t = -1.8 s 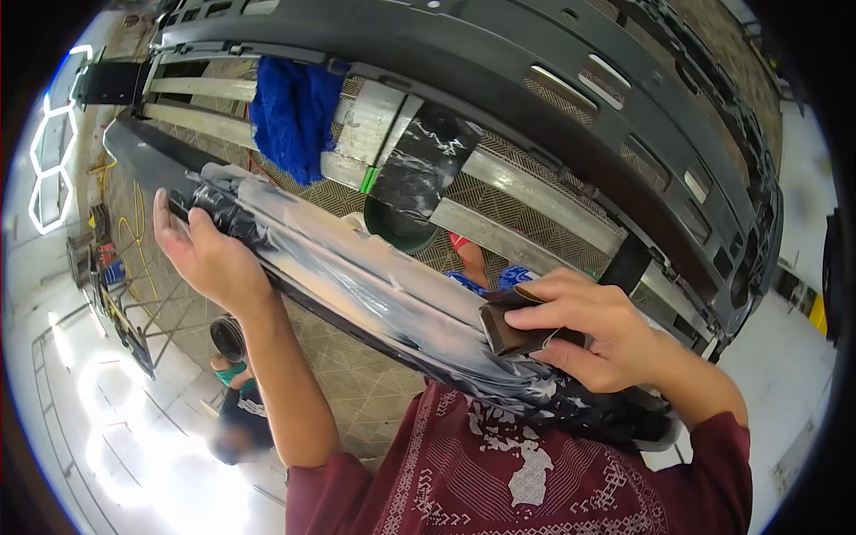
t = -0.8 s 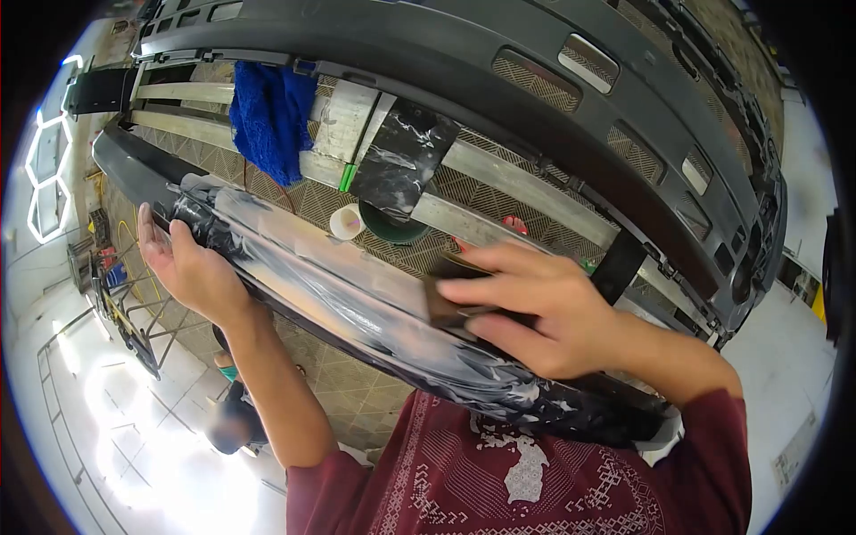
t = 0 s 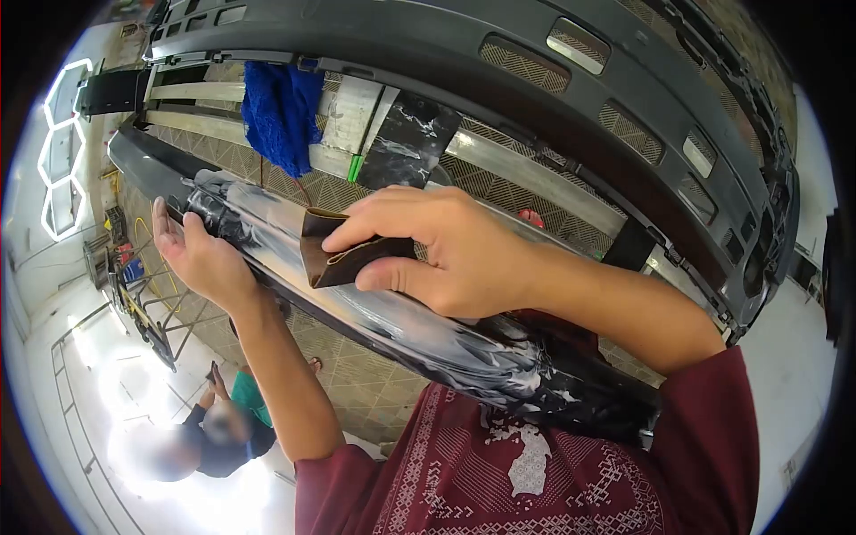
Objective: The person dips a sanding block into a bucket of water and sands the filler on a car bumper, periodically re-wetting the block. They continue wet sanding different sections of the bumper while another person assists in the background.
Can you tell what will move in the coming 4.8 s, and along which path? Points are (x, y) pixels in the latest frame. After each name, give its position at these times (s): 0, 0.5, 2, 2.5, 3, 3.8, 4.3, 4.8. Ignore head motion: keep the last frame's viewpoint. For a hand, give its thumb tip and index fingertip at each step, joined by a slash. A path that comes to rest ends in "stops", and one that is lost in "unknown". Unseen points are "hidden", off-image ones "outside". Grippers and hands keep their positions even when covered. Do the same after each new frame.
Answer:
dark sanding block wrapped in sandpaper: (345, 251) (362, 264) (519, 306) (516, 305) (495, 293) (496, 282) (393, 253) (361, 267)
right hand: (382, 293)/(349, 252) (399, 303)/(370, 261) (526, 331)/(509, 302) (524, 332)/(510, 303) (506, 315)/(492, 285) (503, 310)/(490, 278) (420, 286)/(395, 252) (384, 296)/(357, 259)

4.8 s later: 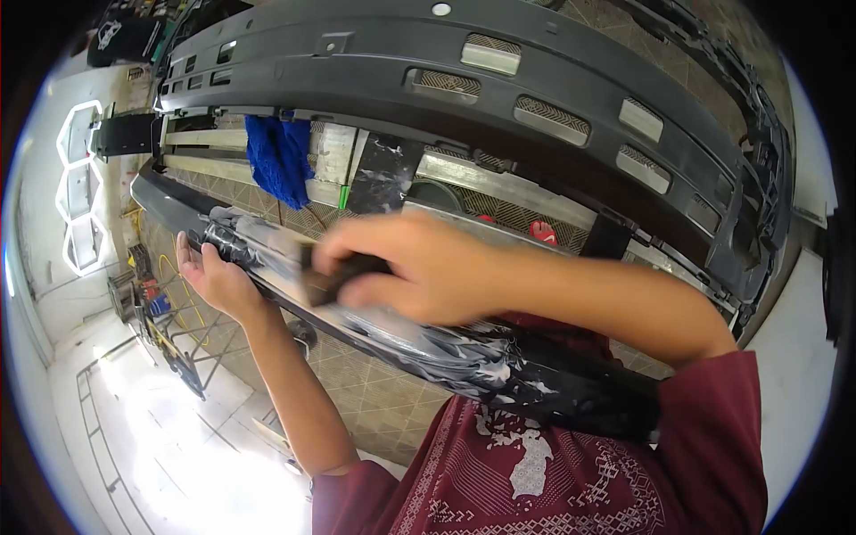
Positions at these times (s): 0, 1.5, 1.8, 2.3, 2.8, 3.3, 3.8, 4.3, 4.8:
dark sanding block wrapped in sandpaper: (334, 274) (664, 382) (668, 420) (656, 525) (312, 479) (401, 250) (378, 275) (346, 310) (123, 442)
black car bumper with filler patch: (380, 329) (401, 221) (403, 204) (356, 117) (220, 200) stops
left hand: (204, 241)/(184, 227) (320, 300)/(306, 291) (474, 375)/(435, 344) (448, 490)/(433, 414) (228, 361)/(233, 348) (385, 343)/(388, 344) (434, 341)/(437, 341) (345, 286)/(351, 288) (172, 368)/(140, 342)
right hand: (355, 298)/(330, 268) (689, 385)/(671, 345) (696, 427)/(680, 395) outside/(673, 528) (290, 498)/(292, 452) (394, 249)/(397, 244) (435, 227)/(426, 226) (339, 325)/(327, 313) (136, 469)/(123, 440)

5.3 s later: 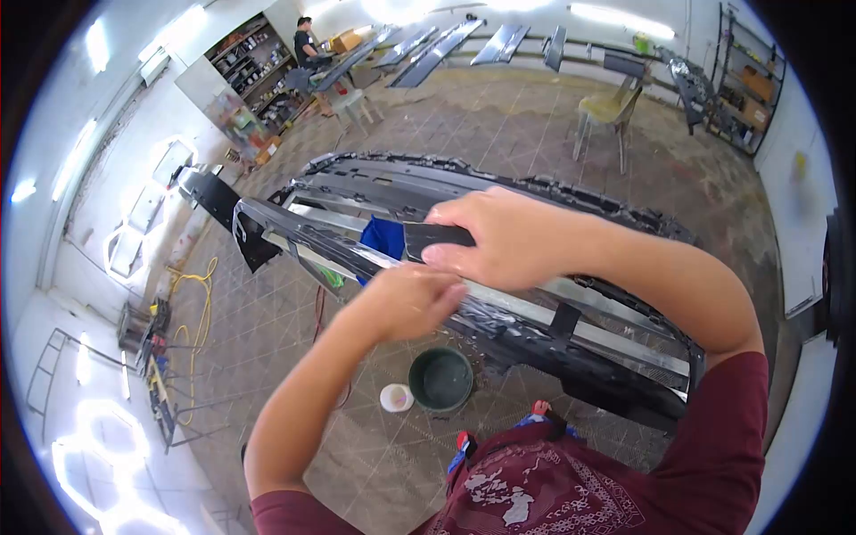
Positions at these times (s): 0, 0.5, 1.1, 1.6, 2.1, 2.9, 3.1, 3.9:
dark sanding block wrapped in sandpaper: (435, 243) (549, 294) (533, 322) (533, 321) (534, 322) (520, 331) (517, 328) (458, 305)
black car bumper with filler patch: (448, 305) (467, 337) (431, 361) (400, 355) (433, 352) (429, 343) (426, 345) (419, 331)
left hand: (456, 288)/(445, 289) (511, 307)/(498, 306) (461, 319)/(452, 313) (400, 283)/(395, 284) (480, 325)/(479, 324) (457, 321)/(460, 310) (461, 331)/(466, 317) (455, 339)/(452, 328)
right hand: (436, 249)/(439, 225) (555, 304)/(549, 284) (538, 345)/(539, 313) (539, 345)/(540, 310) (541, 345)/(540, 311) (529, 351)/(524, 314) (527, 350)/(520, 315) (461, 313)/(453, 304)

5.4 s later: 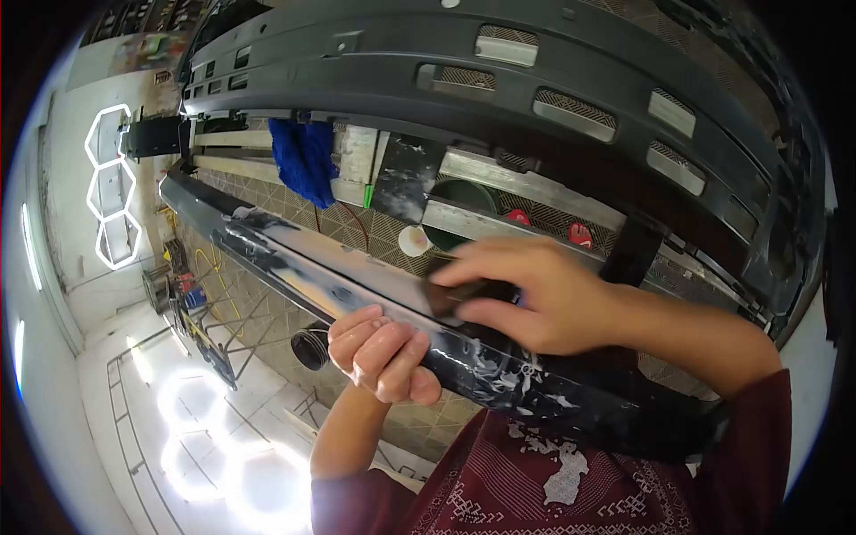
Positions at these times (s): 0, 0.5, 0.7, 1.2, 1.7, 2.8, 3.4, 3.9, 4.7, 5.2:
dark sanding block wrapped in sandpaper: (457, 293) (382, 270) (488, 311) (492, 312) (485, 307) (468, 313) (494, 321) (456, 286) (418, 279) (436, 304)
black car bumper with filler patch: (395, 310) (400, 318) (392, 310) (394, 308) (396, 312) (396, 312) (385, 304) (385, 303) (387, 306) (376, 298)
right hand: (469, 314)/(449, 282) (409, 297)/(387, 269) (494, 334)/(470, 305) (500, 333)/(480, 301) (490, 334)/(478, 304) (494, 333)/(471, 312) (499, 334)/(471, 303) (466, 323)/(451, 285) (423, 297)/(404, 269) (457, 323)/(426, 295)

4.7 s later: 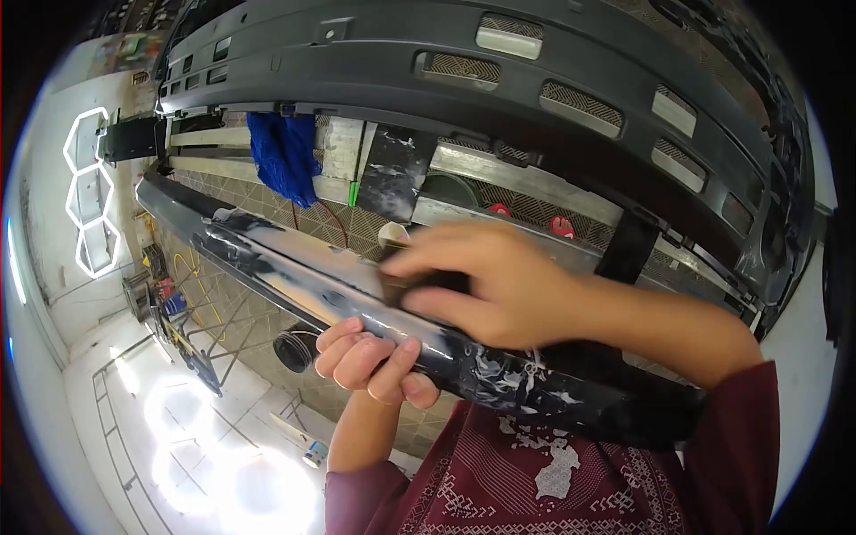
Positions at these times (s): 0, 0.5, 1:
dark sanding block wrapped in sandpaper: (415, 281) (434, 307) (396, 286)
black car bumper with filler patch: (381, 310) (368, 302) (351, 298)
right hand: (421, 300)/(399, 271) (457, 325)/(425, 297) (403, 302)/(375, 273)

